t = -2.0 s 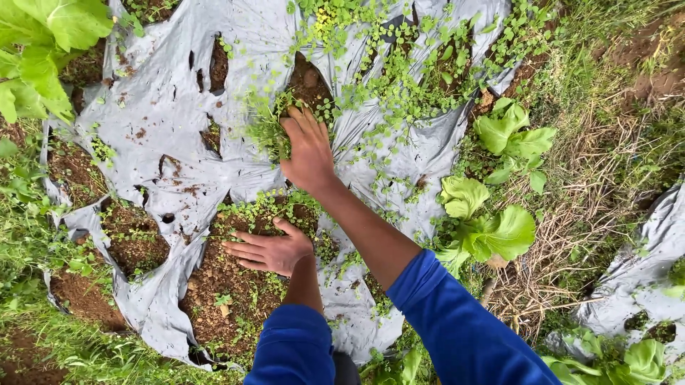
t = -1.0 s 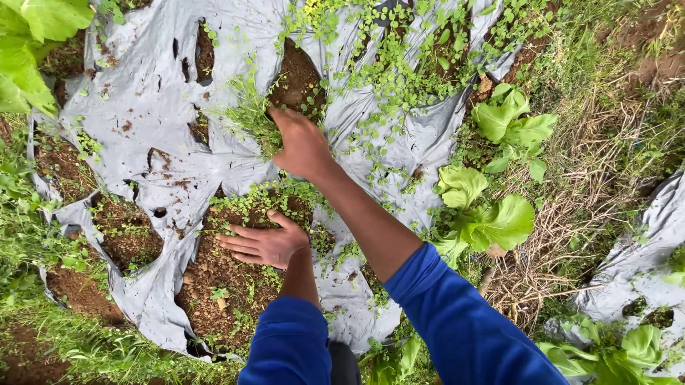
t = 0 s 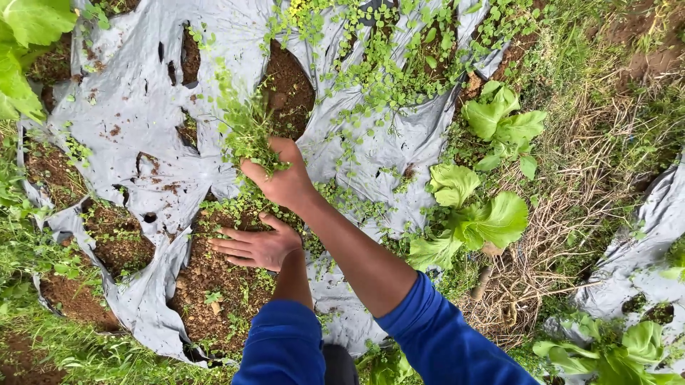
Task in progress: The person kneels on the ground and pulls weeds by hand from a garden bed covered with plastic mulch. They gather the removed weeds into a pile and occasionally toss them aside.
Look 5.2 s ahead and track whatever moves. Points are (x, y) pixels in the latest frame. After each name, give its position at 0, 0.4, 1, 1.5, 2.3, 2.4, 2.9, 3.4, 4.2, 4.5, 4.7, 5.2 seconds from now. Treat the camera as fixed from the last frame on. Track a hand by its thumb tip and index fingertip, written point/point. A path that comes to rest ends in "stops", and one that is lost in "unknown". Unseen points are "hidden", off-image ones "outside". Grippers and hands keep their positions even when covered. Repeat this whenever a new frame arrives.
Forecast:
bunch of green weeds: (248, 130) (433, 121) (402, 67) (398, 74) (457, 70) (458, 108) (325, 250) (329, 186) (334, 177) (334, 167) (334, 180) (310, 306)
left hand: (258, 211)/(222, 229) (259, 213)/(223, 231) (262, 214)/(225, 230) (264, 216)/(228, 232) (264, 216)/(226, 232) (263, 215)/(224, 233) (261, 215)/(220, 231) (261, 214)/(220, 231) (263, 213)/(222, 229) (263, 213)/(224, 228) (273, 211)/(228, 219) (225, 342)/(175, 339)
right hand: (248, 166)/(247, 150) (406, 127)/(442, 138) (391, 100)/(417, 73) (411, 111)/(419, 80) (460, 93)/(474, 96) (450, 129)/(474, 121) (322, 253)/(339, 232) (339, 202)/(357, 186) (349, 199)/(360, 174) (352, 188)/(360, 167) (351, 212)/(352, 194) (329, 317)/(326, 300)

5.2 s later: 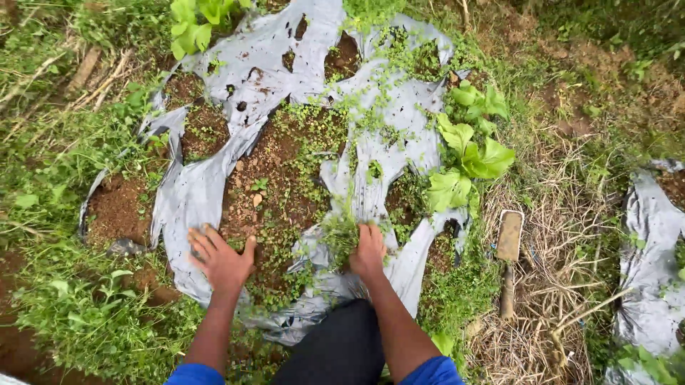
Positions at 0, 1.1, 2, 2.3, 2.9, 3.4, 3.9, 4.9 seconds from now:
bunch of green weeds: (340, 235) (351, 214) (356, 219) (359, 228) (362, 219) (356, 221) (351, 217) (315, 131)
left hand: (259, 235)/(215, 219) (253, 279)/(229, 247) (190, 272)/(166, 242) (228, 216)/(212, 182) (240, 197)/(238, 174) (252, 197)/(242, 168) (248, 173)/(230, 155) (255, 174)/(239, 154)
right hand: (358, 252)/(357, 226) (360, 233)/(367, 216) (366, 235)/(371, 217) (369, 238)/(372, 217) (372, 230)/(372, 215) (366, 234)/(370, 221) (363, 229)/(368, 219) (328, 145)/(335, 131)

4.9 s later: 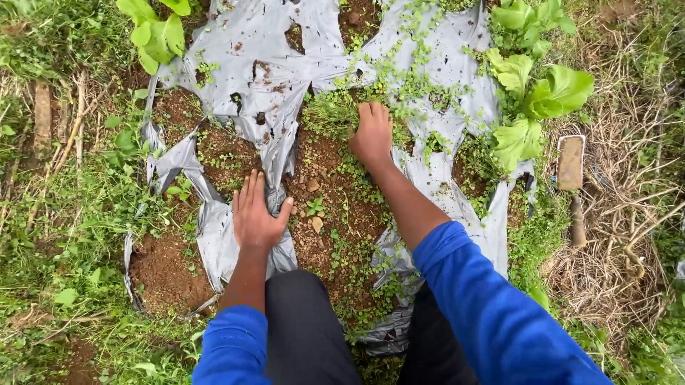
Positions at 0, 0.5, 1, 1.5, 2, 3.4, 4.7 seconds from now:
bunch of green weeds: (335, 115) (329, 103) (328, 99) (315, 117) (312, 122) (338, 121) (322, 121)
right hand: (354, 128)/(358, 109) (338, 120)/(348, 95) (349, 120)/(345, 94) (334, 129)/(325, 99) (328, 131)/(320, 110) (357, 145)/(354, 122) (337, 143)/(331, 124)

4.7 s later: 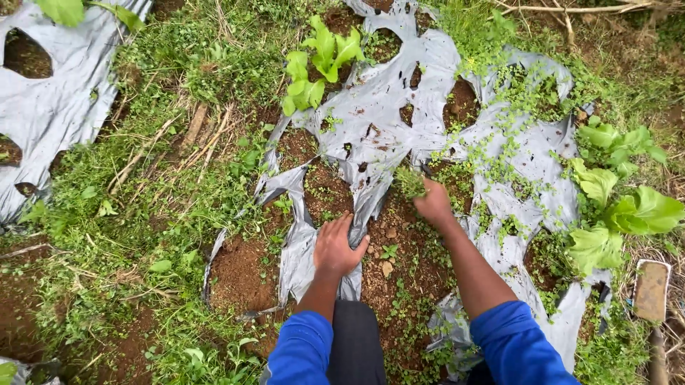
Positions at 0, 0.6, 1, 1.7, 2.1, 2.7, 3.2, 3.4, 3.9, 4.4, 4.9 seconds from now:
bunch of green weeds: (410, 182) (400, 205) (425, 192) (469, 273) (331, 239) hidden hidden hidden hidden hidden hidden
small handful of weed sprouts: hidden hidden hidden hidden hidden hidden hidden hidden (420, 179) (420, 191) (416, 197)
left hand: (368, 239)/(351, 217) (364, 237)/(347, 214) (364, 236)/(346, 213) (373, 252)/(349, 216) (335, 261)/(308, 243) (313, 271)/(285, 249) (429, 226)/(431, 207) (423, 214)/(423, 212) (418, 185)/(419, 180) (418, 195)/(420, 193) (428, 221)/(411, 199)
right hand: (418, 203)/(416, 186) (401, 220)/(413, 193) (415, 201)/(417, 205) (444, 277)/(462, 290) (402, 298)/(383, 257) (508, 271)/(507, 262) stops

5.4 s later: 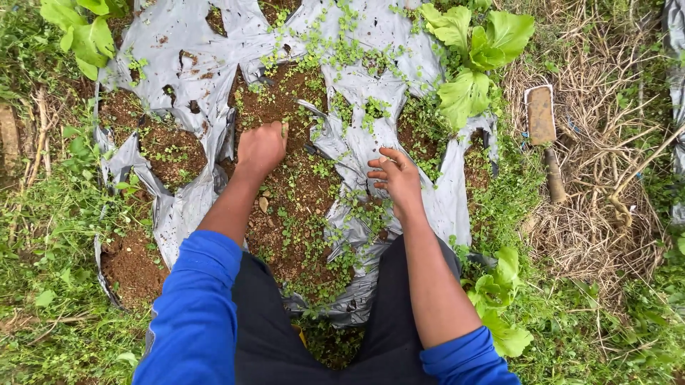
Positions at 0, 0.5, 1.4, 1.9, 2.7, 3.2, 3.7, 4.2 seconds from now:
small handful of weed sprouts: (285, 126) (301, 140) (331, 164) (289, 186) (307, 202) (342, 249) (339, 253) (351, 259)
left hand: (289, 135)/(279, 140) (279, 187)/(256, 180) (333, 172)/(327, 173) (290, 197)/(290, 197) (307, 217)/(307, 218) (343, 268)/(333, 246) (338, 263)/(326, 253) (363, 270)/(339, 284)
right hand: (385, 159)/(384, 150) (383, 160)/(382, 152) (385, 159)/(383, 153) (383, 164)/(381, 156) (373, 210)/(376, 179) (375, 221)/(392, 198) (385, 216)/(384, 216) (377, 221)/(388, 215)

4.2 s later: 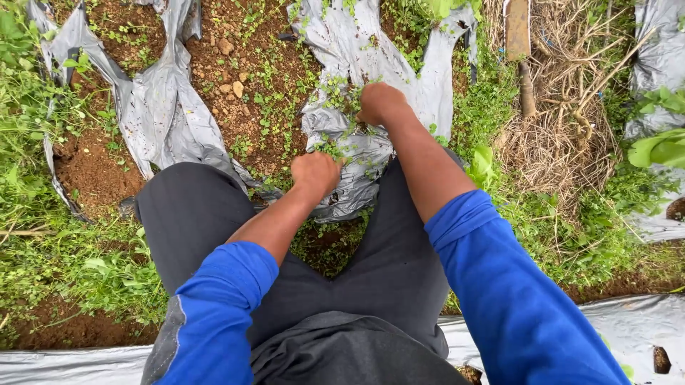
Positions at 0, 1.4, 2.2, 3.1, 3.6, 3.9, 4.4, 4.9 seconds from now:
left hand: (343, 162)/(318, 179) (314, 159)/(334, 150) (314, 178)/(305, 190) (288, 166)/(304, 160) (304, 168)/(324, 168) (299, 152)/(322, 142) (320, 158)/(341, 149) (311, 161)/(335, 147)
right hand: (356, 114)/(367, 109) (363, 110)/(375, 109) (362, 110)/(374, 111) (369, 105)/(369, 108) (355, 106)/(366, 110) (355, 105)/(366, 111) (354, 106)/(368, 108) (351, 109)/(367, 112)

